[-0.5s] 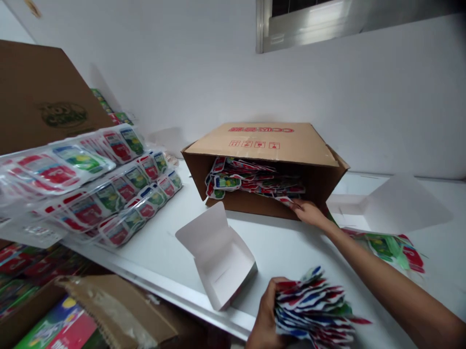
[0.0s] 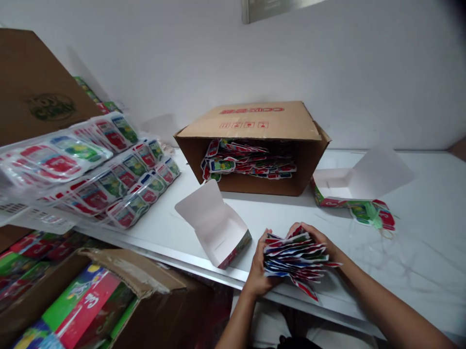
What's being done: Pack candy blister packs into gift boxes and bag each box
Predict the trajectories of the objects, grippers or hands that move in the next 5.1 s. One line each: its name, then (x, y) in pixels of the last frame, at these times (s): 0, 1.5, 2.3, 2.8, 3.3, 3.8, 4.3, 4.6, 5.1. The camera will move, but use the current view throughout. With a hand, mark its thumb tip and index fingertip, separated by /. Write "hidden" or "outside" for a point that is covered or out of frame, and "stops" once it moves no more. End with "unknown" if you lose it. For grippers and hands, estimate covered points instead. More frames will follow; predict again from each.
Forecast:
stack of candy blister packs: (295, 258) (292, 250) (290, 241) (292, 242) (263, 226) (209, 220) (207, 219) (210, 228) (229, 226)
green and red gift box with white interior: (222, 236) (222, 236) (222, 236) (222, 236) (222, 236) (222, 236) (217, 230) (212, 234) (234, 238)
left hand: (289, 278)/(275, 242) (293, 282)/(275, 234) (293, 270)/(274, 233) (291, 272)/(274, 232) (263, 239)/(249, 224) (211, 223)/(202, 226) (213, 229)/(201, 219) (226, 248)/(207, 236) (213, 248)/(213, 232)
right hand: (300, 223)/(291, 235) (303, 272)/(301, 223) (301, 265)/(294, 234) unknown

